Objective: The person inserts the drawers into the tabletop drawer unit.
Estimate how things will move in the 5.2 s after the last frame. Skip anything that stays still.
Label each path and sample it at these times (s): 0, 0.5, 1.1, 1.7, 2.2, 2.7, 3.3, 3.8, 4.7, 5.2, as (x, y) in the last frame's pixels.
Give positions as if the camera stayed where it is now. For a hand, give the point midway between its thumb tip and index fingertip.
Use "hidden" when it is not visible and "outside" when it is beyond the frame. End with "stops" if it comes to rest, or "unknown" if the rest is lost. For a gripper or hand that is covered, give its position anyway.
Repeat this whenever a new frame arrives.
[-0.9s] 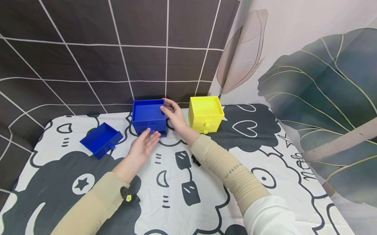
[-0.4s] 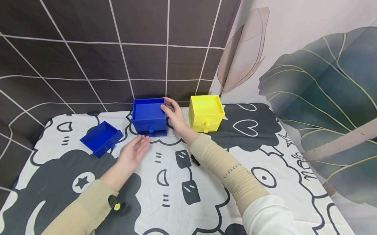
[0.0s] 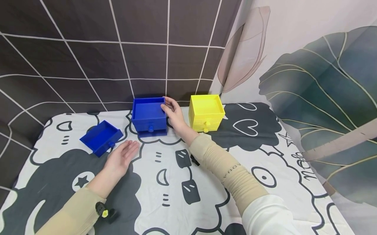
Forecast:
small blue plastic drawer: (101, 138) (101, 138) (101, 138) (101, 137) (101, 136) (101, 137) (107, 142) (117, 148) (137, 151) (148, 149)
left hand: (133, 140) (120, 144) (111, 144) (114, 141) (113, 139) (111, 141) (117, 150) (125, 158) (144, 164) (153, 162)

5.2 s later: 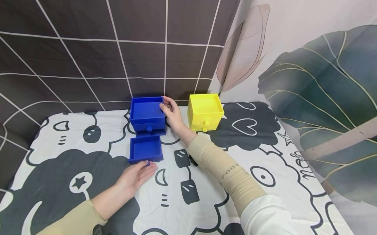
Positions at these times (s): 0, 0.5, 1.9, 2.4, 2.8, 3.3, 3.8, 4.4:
small blue plastic drawer: (146, 149) (150, 146) (150, 141) (150, 139) (149, 137) (150, 135) (150, 133) (150, 131)
left hand: (152, 162) (156, 158) (156, 151) (156, 147) (155, 145) (155, 141) (154, 135) (154, 133)

